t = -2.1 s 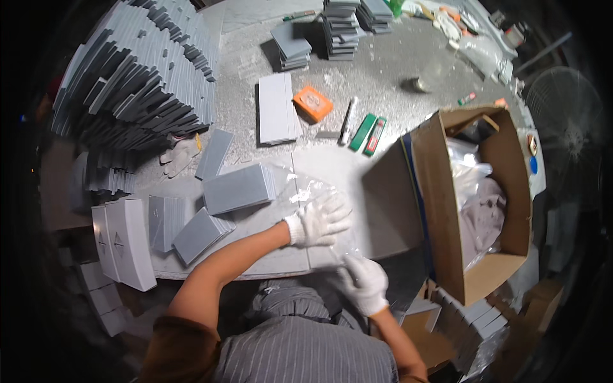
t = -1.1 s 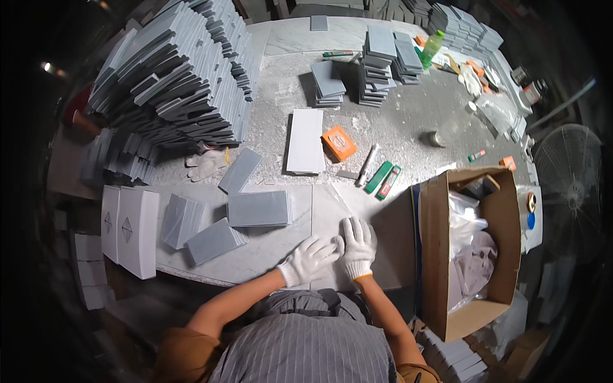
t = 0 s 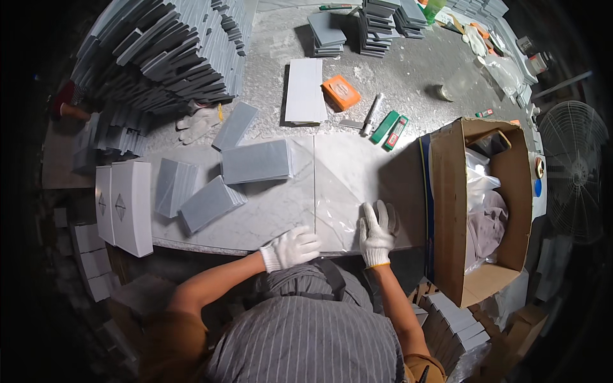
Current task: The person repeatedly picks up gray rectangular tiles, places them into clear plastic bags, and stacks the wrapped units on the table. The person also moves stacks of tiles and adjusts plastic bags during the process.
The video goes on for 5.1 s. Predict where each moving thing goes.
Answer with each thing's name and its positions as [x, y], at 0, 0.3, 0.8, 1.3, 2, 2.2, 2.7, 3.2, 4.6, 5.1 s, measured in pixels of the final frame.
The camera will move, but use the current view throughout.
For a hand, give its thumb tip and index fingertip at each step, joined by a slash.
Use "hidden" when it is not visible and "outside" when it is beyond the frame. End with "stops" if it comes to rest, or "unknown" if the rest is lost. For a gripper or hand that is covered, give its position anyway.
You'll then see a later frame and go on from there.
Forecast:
clear plastic sheet: [333, 206] [325, 204] [323, 206] [325, 208] [333, 205] [330, 201] [332, 198] [338, 194] [330, 206] [331, 197]
left hand: [308, 260]/[320, 251] [312, 258]/[322, 245] [313, 248]/[310, 244] [330, 226]/[339, 213] [338, 185]/[336, 181] [349, 161]/[348, 155] [338, 193]/[346, 185] [361, 192]/[370, 177] [311, 261]/[327, 251] [331, 213]/[341, 203]
right hand: [364, 220]/[368, 205] [365, 219]/[367, 205] [356, 237]/[369, 222] [353, 241]/[366, 224] [355, 245]/[363, 229] [356, 247]/[355, 234] [344, 238]/[363, 217] [341, 227]/[341, 215] [345, 194]/[352, 176] [349, 176]/[356, 158]

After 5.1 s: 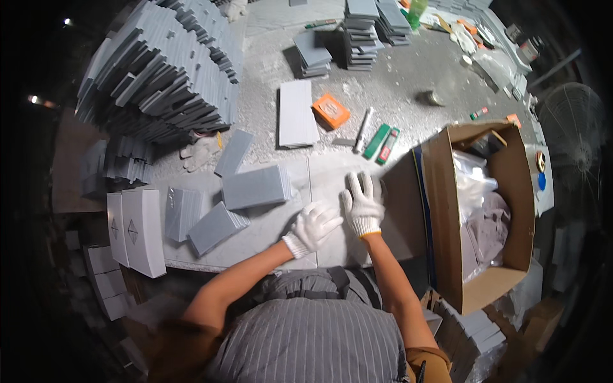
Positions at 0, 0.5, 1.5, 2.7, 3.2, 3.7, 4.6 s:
clear plastic sheet: [330, 215] [331, 213] [341, 208] [336, 200] [336, 196] [335, 193] [336, 187]
single gray tile: [234, 153] [234, 153] [240, 153] [327, 229] [335, 223] [335, 223] [333, 231]
left hand: [331, 231]/[340, 221] [344, 203]/[349, 187] [248, 169]/[231, 151] [322, 231]/[330, 220] [334, 241]/[346, 215] [334, 239]/[345, 216] [331, 58]/[303, 54]
right hand: [347, 193]/[352, 175] [345, 205]/[350, 187] [344, 198]/[347, 179] [351, 191]/[348, 175] stops

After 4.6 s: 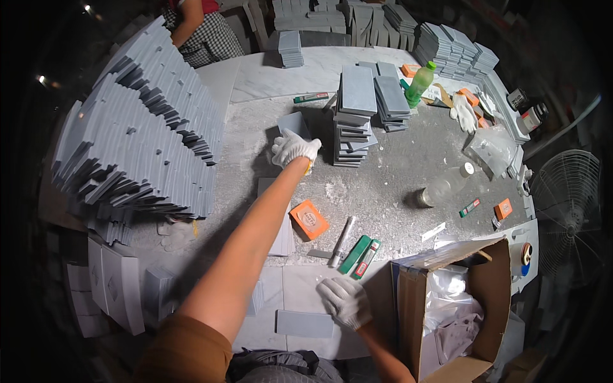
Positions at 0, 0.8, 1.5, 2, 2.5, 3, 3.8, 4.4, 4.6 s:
clear plastic sheet: [308, 297] [305, 295] [310, 285] [306, 296] [311, 293] [315, 289] [314, 329] [309, 326] [308, 326]
small stack of gray tiles: [296, 132] [251, 199] [298, 322] [306, 321] [309, 322] [309, 321] [307, 317] [307, 320] [305, 324]
left hand: [316, 145]/[286, 136] [256, 224]/[239, 192] [283, 332]/[297, 308] [296, 329]/[312, 314] [298, 327]/[316, 313] [299, 328]/[317, 312] [314, 333]/[328, 325] [292, 335]/[304, 330] [301, 306]/[303, 293]
right hand: [328, 298]/[324, 287] [328, 298]/[325, 288] [329, 294]/[325, 283] [328, 291]/[324, 282] [330, 288]/[338, 268] [331, 285]/[337, 277] [339, 338]/[334, 332] [325, 331]/[327, 319] [324, 331]/[326, 320]

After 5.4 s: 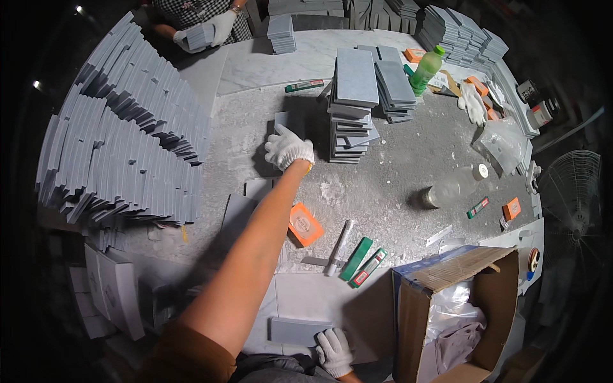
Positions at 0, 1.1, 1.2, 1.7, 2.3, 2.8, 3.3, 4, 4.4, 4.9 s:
clear plastic sheet: [303, 335] [305, 346] [305, 345] [310, 349] [304, 338] [300, 347] [301, 341] [299, 352] [306, 367] [307, 293]
small stack of gray tiles: [289, 132] [301, 333] [301, 331] [302, 328] [300, 337] stops
left hand: [304, 145]/[278, 133] [287, 339]/[304, 321] [288, 337]/[306, 319] [293, 335]/[313, 318] [284, 340]/[289, 324] [271, 357]/[272, 342] [276, 355]/[277, 351] [272, 345]/[277, 341] [296, 374]/[305, 377] [300, 260]/[312, 252]
right hand: [314, 345]/[318, 337] [326, 344]/[329, 335] [328, 344]/[331, 334] [340, 365]/[343, 357] [314, 352]/[309, 352] [321, 360]/[319, 365] [321, 349]/[319, 353] [328, 361]/[324, 365] [345, 356]/[350, 345] [315, 317]/[328, 304]

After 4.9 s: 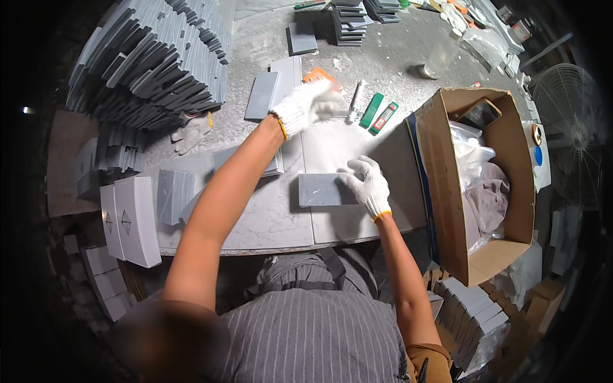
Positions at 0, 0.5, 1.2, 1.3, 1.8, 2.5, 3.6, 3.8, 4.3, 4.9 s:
clear plastic sheet: [333, 139] [319, 144] [326, 143] [326, 141] [327, 135] [324, 140] [324, 137] [326, 137] [324, 134] [327, 139]
small stack of gray tiles: [303, 37] [303, 37] [303, 37] [303, 37] [303, 37] [302, 36] [327, 185] [330, 194] stops
left hand: [327, 84]/[335, 91] [326, 191]/[299, 172] [315, 191]/[310, 179] [337, 193]/[335, 176] [338, 163]/[332, 145] [324, 47]/[295, 41] [318, 211]/[327, 170] [322, 217]/[336, 185] [326, 210]/[344, 182] [333, 203]/[316, 162]
right hand: [343, 176]/[353, 166] [352, 162]/[354, 162] [352, 159]/[353, 160] [352, 159]/[355, 162] [352, 159]/[357, 168] [350, 166]/[356, 175] [349, 158]/[354, 170] [351, 158]/[354, 168] [352, 156]/[354, 166] [347, 163]/[349, 164]

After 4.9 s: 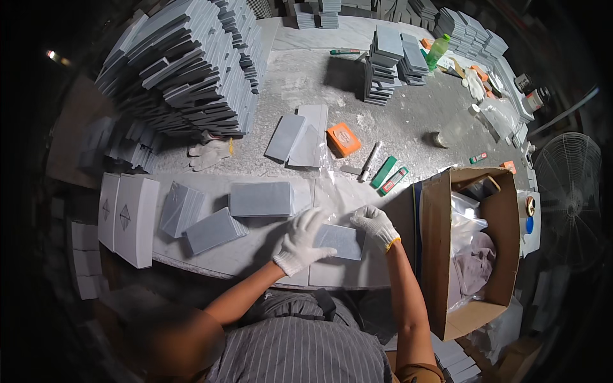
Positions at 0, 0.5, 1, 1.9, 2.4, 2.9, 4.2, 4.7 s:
clear plastic sheet: [337, 190] [341, 197] [342, 185] [325, 267] [326, 261] [328, 257] [318, 266] [327, 268]
small stack of gray tiles: [389, 41] [389, 41] [389, 41] [389, 41] [389, 41] [389, 41] [389, 59] [335, 241]
left hand: [333, 251]/[325, 211] [322, 233]/[305, 206] [328, 219]/[308, 191] [299, 262]/[297, 258] [301, 270]/[306, 262] [334, 221]/[338, 203] [380, 84]/[374, 42] [318, 257]/[339, 230]
right hand: [351, 216]/[353, 216] [361, 184]/[365, 180] [375, 166]/[375, 159] [346, 284]/[349, 281] [345, 277]/[345, 271] [341, 273]/[341, 268] [338, 279]/[339, 275] [337, 272]/[342, 270]

